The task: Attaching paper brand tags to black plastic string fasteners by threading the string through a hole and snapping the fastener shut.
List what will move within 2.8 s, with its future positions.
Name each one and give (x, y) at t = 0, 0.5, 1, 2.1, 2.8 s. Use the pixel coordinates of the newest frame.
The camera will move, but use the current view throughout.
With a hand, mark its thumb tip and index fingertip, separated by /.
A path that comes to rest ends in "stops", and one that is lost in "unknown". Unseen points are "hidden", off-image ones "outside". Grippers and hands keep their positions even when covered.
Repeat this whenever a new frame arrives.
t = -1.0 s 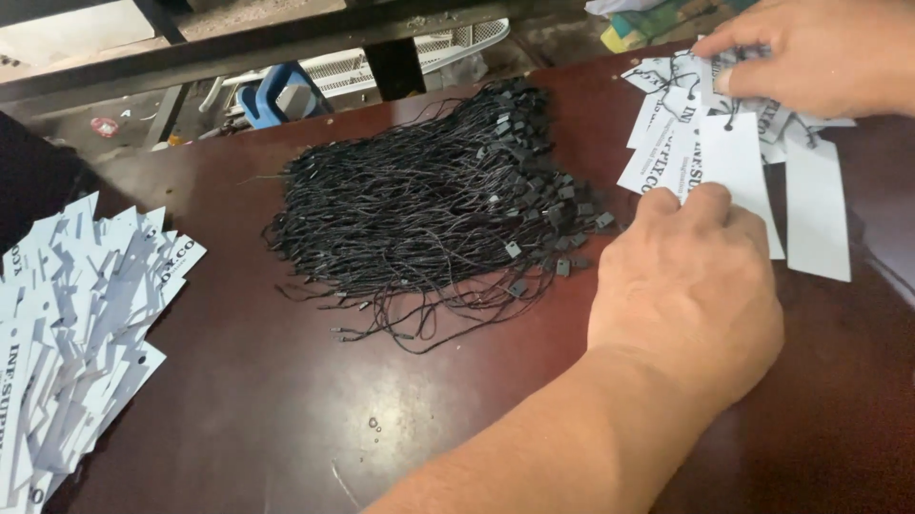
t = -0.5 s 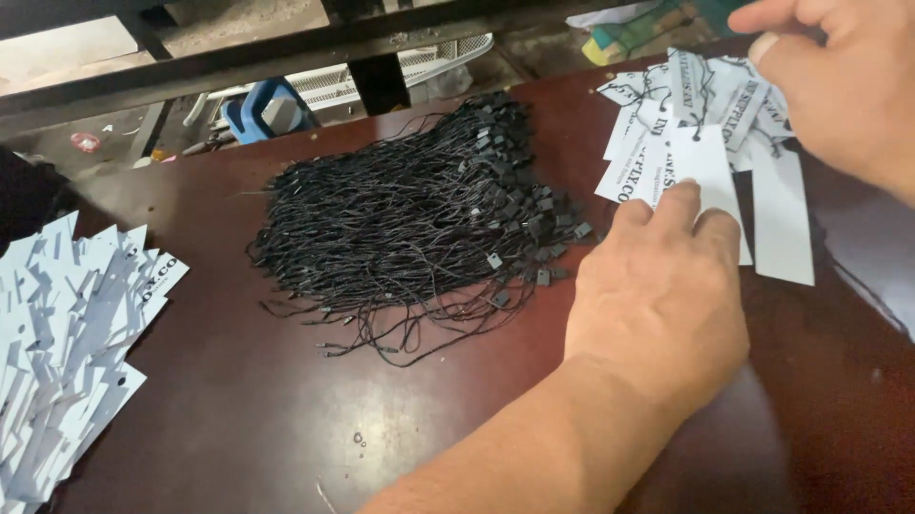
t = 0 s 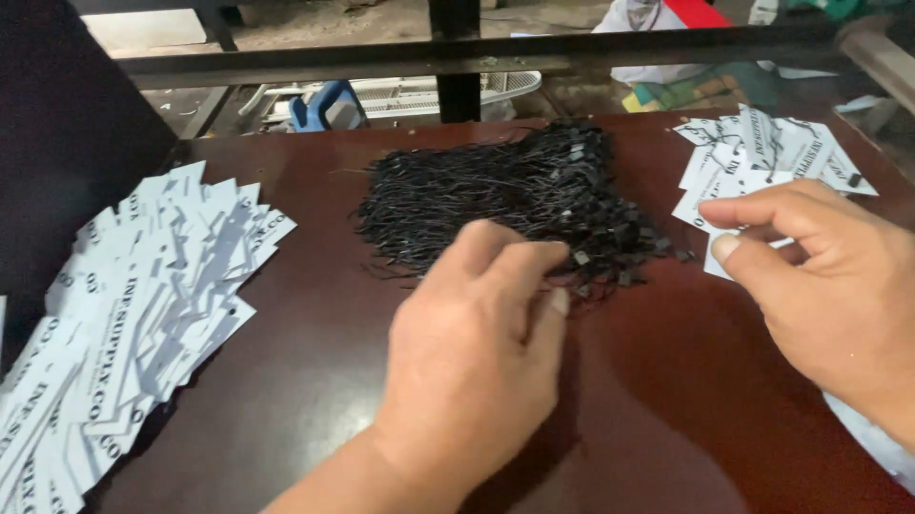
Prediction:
left hand: (555, 290)/(562, 253) (282, 321)/(292, 303) (282, 328)/(296, 313) (340, 321)/(342, 307) (524, 336)/(508, 351)
right hand: (727, 238)/(706, 219) (618, 291)/(601, 283) (670, 277)/(659, 273) (611, 311)/(584, 272) (609, 315)/(607, 295)

